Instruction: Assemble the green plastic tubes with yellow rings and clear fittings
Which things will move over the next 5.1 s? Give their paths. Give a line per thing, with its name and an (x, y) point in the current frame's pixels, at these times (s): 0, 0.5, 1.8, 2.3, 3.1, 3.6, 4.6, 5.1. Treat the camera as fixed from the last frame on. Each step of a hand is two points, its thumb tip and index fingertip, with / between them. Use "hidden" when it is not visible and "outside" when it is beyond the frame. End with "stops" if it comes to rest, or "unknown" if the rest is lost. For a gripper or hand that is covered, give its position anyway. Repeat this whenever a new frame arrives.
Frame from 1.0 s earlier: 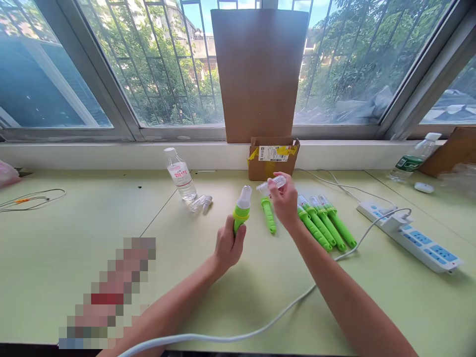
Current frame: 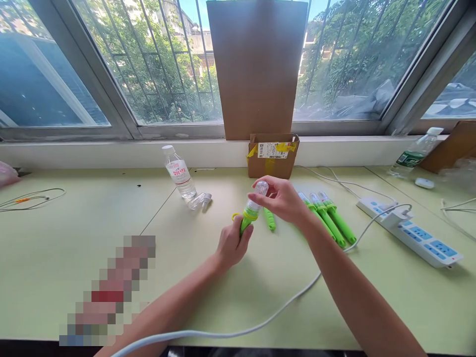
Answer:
clear plastic cap fitting: (259, 193) (257, 193) (262, 200) (264, 200) (264, 200) (267, 202) (270, 206) (270, 207)
right hand: (250, 198)/(253, 191) (260, 192)/(257, 179) (259, 195)/(267, 191) (260, 194)/(263, 195) (261, 200)/(262, 197) (270, 203)/(267, 199) (275, 204)/(277, 200) (275, 204)/(283, 207)

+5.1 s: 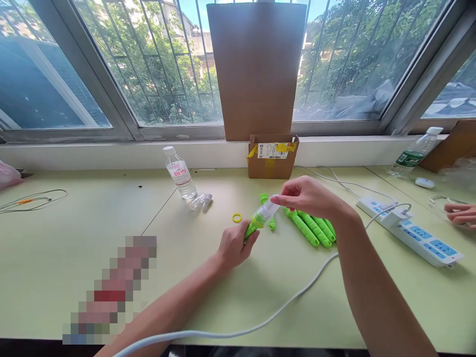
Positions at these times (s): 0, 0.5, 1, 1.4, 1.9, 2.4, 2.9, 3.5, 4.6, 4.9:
green plastic tube with white tip: (251, 228) (250, 227) (249, 228) (251, 246) (250, 231) (253, 228) (255, 243) (249, 236) (256, 243) (248, 230)
clear plastic cap fitting: (270, 207) (270, 205) (262, 202) (263, 221) (266, 211) (269, 206) (269, 214) (265, 212) (266, 223) (262, 213)
left hand: (254, 233)/(253, 230) (253, 232)/(252, 231) (258, 231)/(252, 241) (264, 264)/(245, 264) (260, 239)/(248, 245) (254, 239)/(247, 241) (266, 248)/(256, 253) (262, 247)/(254, 249) (269, 255)/(253, 258) (251, 235)/(242, 242)
right hand: (275, 203)/(283, 207) (275, 205)/(273, 201) (262, 199)/(263, 197) (258, 199)/(271, 214) (259, 186)/(270, 204) (266, 186)/(277, 198) (268, 186)/(282, 200) (264, 185)/(279, 200) (259, 195)/(278, 209) (258, 191)/(271, 208)

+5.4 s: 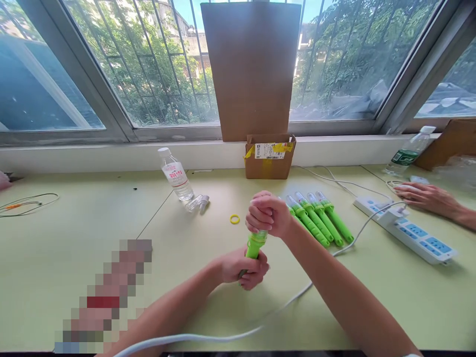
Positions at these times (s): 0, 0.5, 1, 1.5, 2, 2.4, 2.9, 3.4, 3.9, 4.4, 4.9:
green plastic tube with white tip: (252, 252) (248, 237) (248, 232) (242, 232) (252, 237) (287, 235) (291, 241) (293, 245) (296, 229) stops
clear plastic cap fitting: hidden hidden hidden hidden (244, 198) (271, 199) (270, 202) (270, 204) (283, 204) stops
green ribbed plastic tube: (269, 227) (269, 227) (269, 227) (269, 227) (269, 227) (269, 227) (269, 227) (269, 227) (261, 204) (253, 208) (254, 218)
yellow plastic ring: (234, 219) (234, 219) (234, 219) (234, 219) (234, 219) (234, 219) (234, 219) (236, 220) (237, 221) (235, 209) (238, 210)
left hand: (266, 269)/(249, 267) (253, 241)/(243, 246) (249, 232)/(243, 239) (255, 234)/(252, 238) unknown
right hand: (252, 203)/(272, 213) (256, 194)/(270, 211) (258, 191)/(263, 214) (243, 197)/(246, 202) (238, 209)/(240, 203) (268, 204)/(273, 203) (272, 209)/(274, 207) (273, 208)/(274, 205) (262, 213)/(261, 208) (256, 216)/(255, 211) (262, 223)/(258, 218)

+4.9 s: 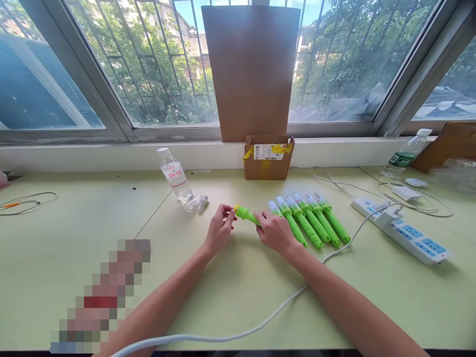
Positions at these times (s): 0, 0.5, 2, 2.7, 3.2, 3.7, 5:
green ribbed plastic tube: (252, 218) (254, 216) (259, 246) (237, 245) (238, 223) (238, 226) (237, 228)
yellow plastic ring: (236, 210) (235, 208) (246, 217) (247, 214) (247, 216) (246, 220) (245, 223)
left hand: (235, 211)/(233, 213) (233, 210)/(231, 212) (249, 223)/(248, 217) (244, 214)/(254, 223) (247, 224)/(245, 219) (247, 227)/(240, 229) (247, 225)/(239, 234)
right hand: (261, 224)/(256, 219) (261, 222)/(255, 213) (244, 232)/(246, 215) (249, 224)/(246, 215) (251, 226)/(247, 216) (251, 232)/(244, 222) (242, 236)/(246, 221)

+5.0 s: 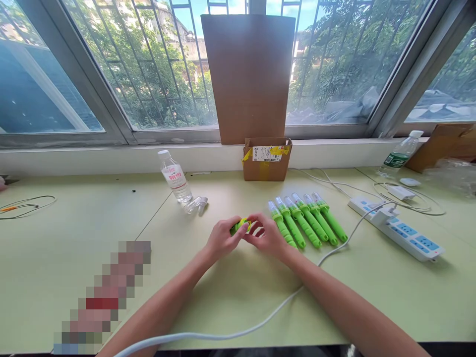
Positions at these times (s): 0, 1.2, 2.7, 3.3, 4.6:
left hand: (247, 226)/(239, 235) (247, 223)/(249, 217) (243, 229)/(246, 216) (249, 227)/(247, 217) (248, 223)/(252, 215)
right hand: (242, 236)/(246, 222) (245, 229)/(254, 224) (246, 229)/(243, 225) (247, 231)/(250, 223) (251, 229)/(252, 225)

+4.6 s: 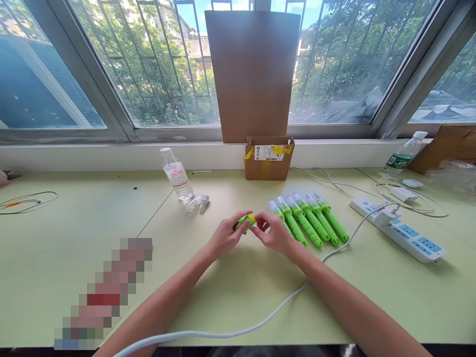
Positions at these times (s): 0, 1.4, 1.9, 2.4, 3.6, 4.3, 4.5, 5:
green ribbed plastic tube: (239, 224) (236, 222) (239, 225) (236, 223) (235, 238) (241, 228) stops
left hand: (249, 222)/(253, 214) (248, 221)/(248, 214) (252, 222)/(250, 217) (249, 222)/(247, 215) (247, 216)/(253, 218) (246, 212)/(249, 210) (245, 213)/(249, 208) (249, 218)/(248, 203)

